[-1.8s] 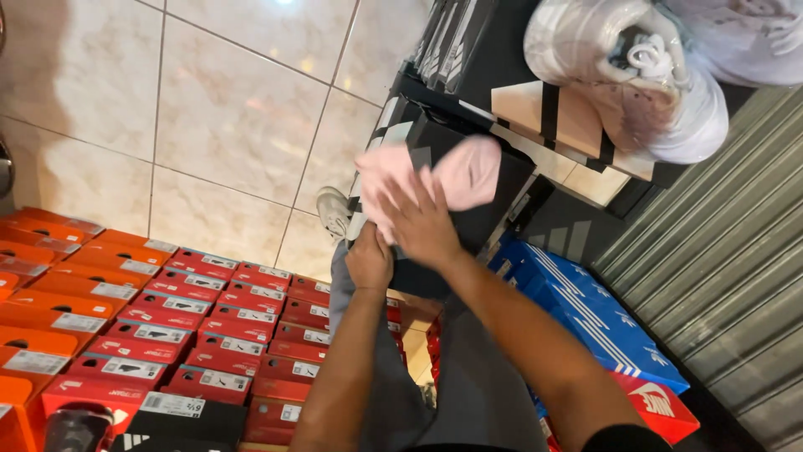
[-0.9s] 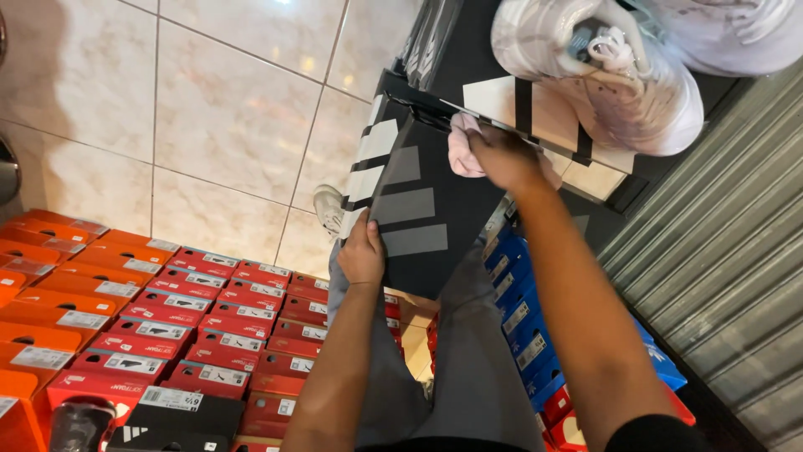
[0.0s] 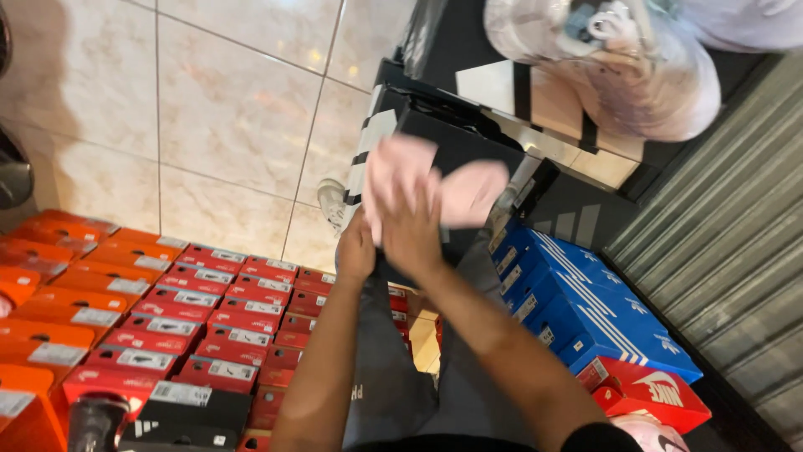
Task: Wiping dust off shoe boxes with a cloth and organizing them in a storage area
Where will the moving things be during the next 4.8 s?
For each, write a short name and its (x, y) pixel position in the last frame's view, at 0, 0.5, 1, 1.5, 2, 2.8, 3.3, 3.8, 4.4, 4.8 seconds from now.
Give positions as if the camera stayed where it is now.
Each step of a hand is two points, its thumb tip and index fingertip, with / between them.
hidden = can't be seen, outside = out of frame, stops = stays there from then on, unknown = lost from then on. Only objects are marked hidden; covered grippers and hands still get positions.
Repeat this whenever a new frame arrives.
pink cloth: (427, 186) (480, 158) (488, 195) (455, 258) (389, 284) (422, 247) (411, 160) (380, 219) (399, 144) (368, 269)
black shoe box with grey stripes: (449, 176) (431, 204) (447, 199) (448, 195) (445, 197) (440, 176) (452, 190) (451, 187) (446, 190) (440, 205)
left hand: (367, 219)/(369, 201) (379, 221)/(377, 196) (380, 223)/(378, 200) (381, 221)/(379, 200) (381, 221)/(377, 200) (423, 279)/(416, 246) (388, 156)/(384, 147) (366, 221)/(372, 208) (383, 164)/(389, 149) (358, 272)/(366, 269)
right hand: (380, 220)/(377, 189) (433, 185)/(442, 158) (458, 224)/(493, 194) (459, 258)/(470, 250) (420, 279)/(409, 286) (453, 239)/(426, 236) (442, 225)/(499, 191) (441, 227)/(494, 193) (440, 229)/(493, 192) (451, 235)/(496, 196)

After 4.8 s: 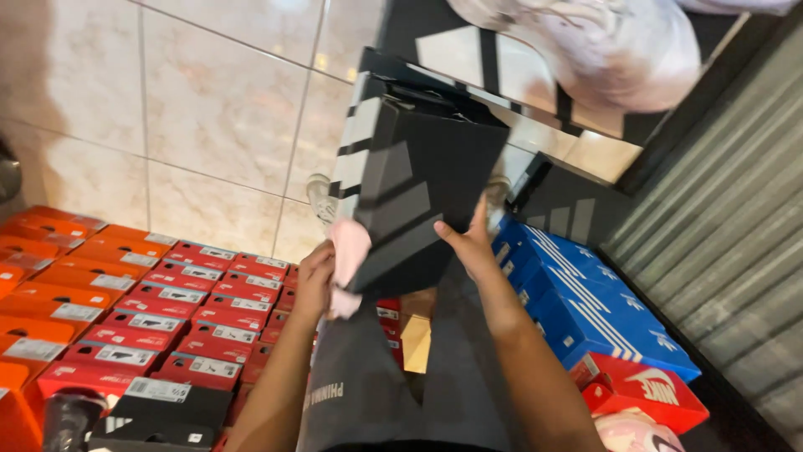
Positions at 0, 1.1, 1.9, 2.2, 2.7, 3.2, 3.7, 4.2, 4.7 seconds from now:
pink cloth: (348, 261) (537, 189) (531, 262) (468, 262) (354, 213) (362, 291) (407, 235) (471, 167) (382, 125)
black shoe box with grey stripes: (420, 195) (463, 213) (459, 214) (462, 216) (425, 173) (393, 193) (391, 171) (401, 179) (405, 184)
left hand: (337, 264)/(345, 260) (558, 235)/(568, 189) (548, 291)/(551, 261) (456, 271)/(454, 251) (369, 209)/(346, 172) (379, 253)/(370, 260) (398, 216)/(403, 206) (354, 151)/(317, 116) (349, 148)/(315, 113)
right hand: (431, 225)/(478, 184) (569, 282)/(567, 246) (578, 279)/(566, 248) (568, 292)/(554, 253) (424, 217)/(466, 196) (433, 218)/(450, 163) (445, 200)/(462, 152) (469, 170)/(473, 143) (386, 131)/(379, 110)

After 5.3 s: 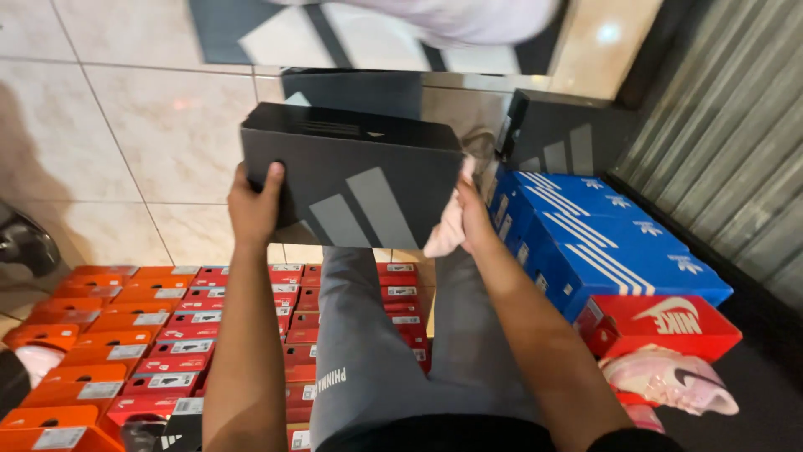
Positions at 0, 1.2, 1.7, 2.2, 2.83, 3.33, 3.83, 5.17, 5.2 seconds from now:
pink cloth: (450, 221) (642, 179) (627, 180) (602, 122) (348, 155) (345, 157) (367, 94) (347, 215) (353, 213)
black shoe box with grey stripes: (354, 178) (597, 156) (588, 161) stops
black shoe box with white stripes: (358, 93) (358, 93) (358, 93) (358, 93) (358, 93) (321, 173) (316, 171) (318, 162) (320, 161)
left hand: (282, 169)/(259, 160) (546, 148)/(531, 140) (541, 155)/(521, 144) (480, 160)/(484, 153) (316, 199)/(299, 187) (311, 208)/(291, 190) (309, 208)/(288, 191) (295, 215)/(289, 193) (296, 215)/(290, 193)
right hand: (456, 183)/(453, 175) (671, 151)/(658, 154) (639, 173)/(663, 169) (589, 125)/(621, 113) (351, 177)/(353, 141) (341, 160)/(353, 129) (358, 72)/(372, 85) (351, 238)/(337, 217) (358, 234)/(343, 213)

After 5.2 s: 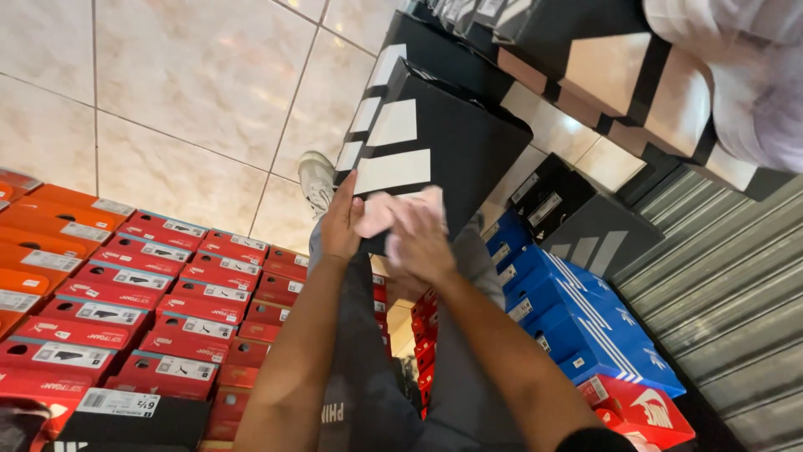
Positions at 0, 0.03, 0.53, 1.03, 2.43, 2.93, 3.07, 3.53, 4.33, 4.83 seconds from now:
pink cloth: (399, 215) (409, 216) (481, 189) (422, 260) (381, 61) (319, 196) (357, 251) (528, 207) (522, 240) (522, 232)
black shoe box with white stripes: (433, 157) (434, 157) (436, 162) (440, 162) (421, 179) (409, 179) (405, 195) (455, 219) (432, 202) (433, 209)
left hand: (360, 200)/(356, 171) (360, 199)/(356, 171) (368, 194)/(355, 166) (370, 198)/(360, 170) (364, 91)/(364, 84) (323, 228)/(332, 231) (353, 273)/(361, 277) (552, 237)/(564, 201) (540, 285)/(558, 267) (538, 264)/(553, 246)
right hand: (393, 240)/(388, 214) (403, 239)/(399, 212) (502, 172)/(492, 165) (393, 249)/(411, 242) (420, 210)/(473, 189) (414, 213)/(470, 180) (431, 229)/(479, 192) (561, 308)/(556, 278) (552, 284)/(521, 258) (554, 285)/(533, 259)

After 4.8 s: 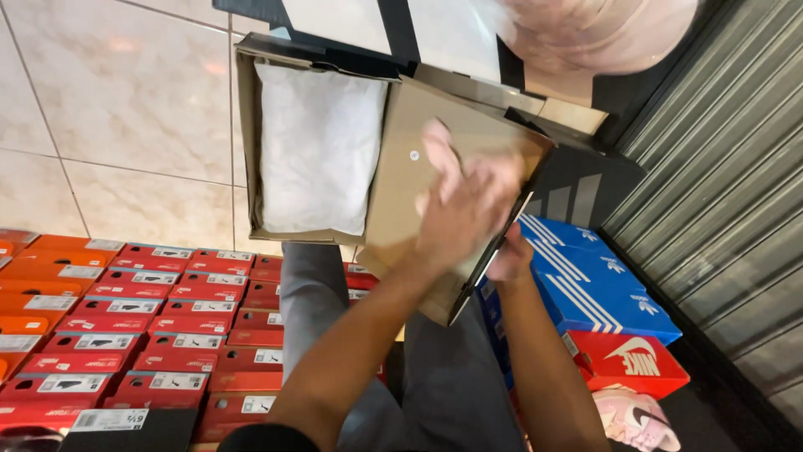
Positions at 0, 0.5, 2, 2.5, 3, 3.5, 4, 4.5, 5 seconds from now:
pink cloth: (467, 178) (396, 151) (305, 253) (233, 181) (345, 237) (533, 212) (545, 215) (557, 213) (391, 193)
black shoe box with white stripes: (383, 173) (380, 170) (306, 152) (333, 162) (433, 197) (626, 195) (621, 203) (621, 210) (621, 210)
left hand: (489, 209)/(503, 187) (421, 179)/(414, 147) (311, 225)/(300, 232) (256, 171)/(237, 146) (361, 230)/(353, 228) (553, 213)/(529, 200) (561, 211)/(543, 201) (573, 213)/(555, 207) (353, 189)/(393, 179)
right hand: (518, 229)/(491, 206) (516, 236)/(487, 214) (366, 154)/(379, 113) (386, 182)/(415, 167) (497, 205)/(508, 175) (674, 219)/(681, 199) (657, 215)/(679, 209) (670, 191)/(719, 176) (384, 235)/(382, 198)

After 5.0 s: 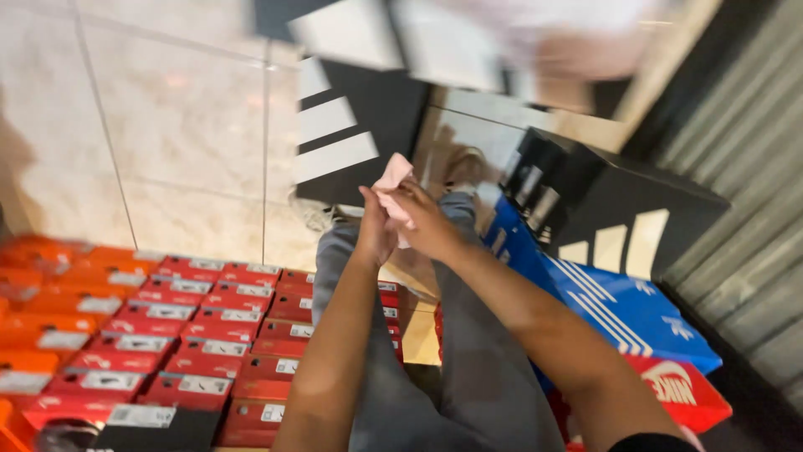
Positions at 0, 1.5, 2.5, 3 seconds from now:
pink cloth: (395, 188) (357, 132) (268, 27) (308, 64)
black shoe box with white stripes: (354, 132) (369, 117) (377, 126) (362, 107)
left hand: (359, 184)/(399, 178) (287, 176)/(288, 170) (311, 134)/(296, 126) (282, 143)/(236, 98)
right hand: (387, 227)/(386, 192) (367, 169)/(344, 155) (283, 84)/(265, 55) (278, 112)/(288, 96)

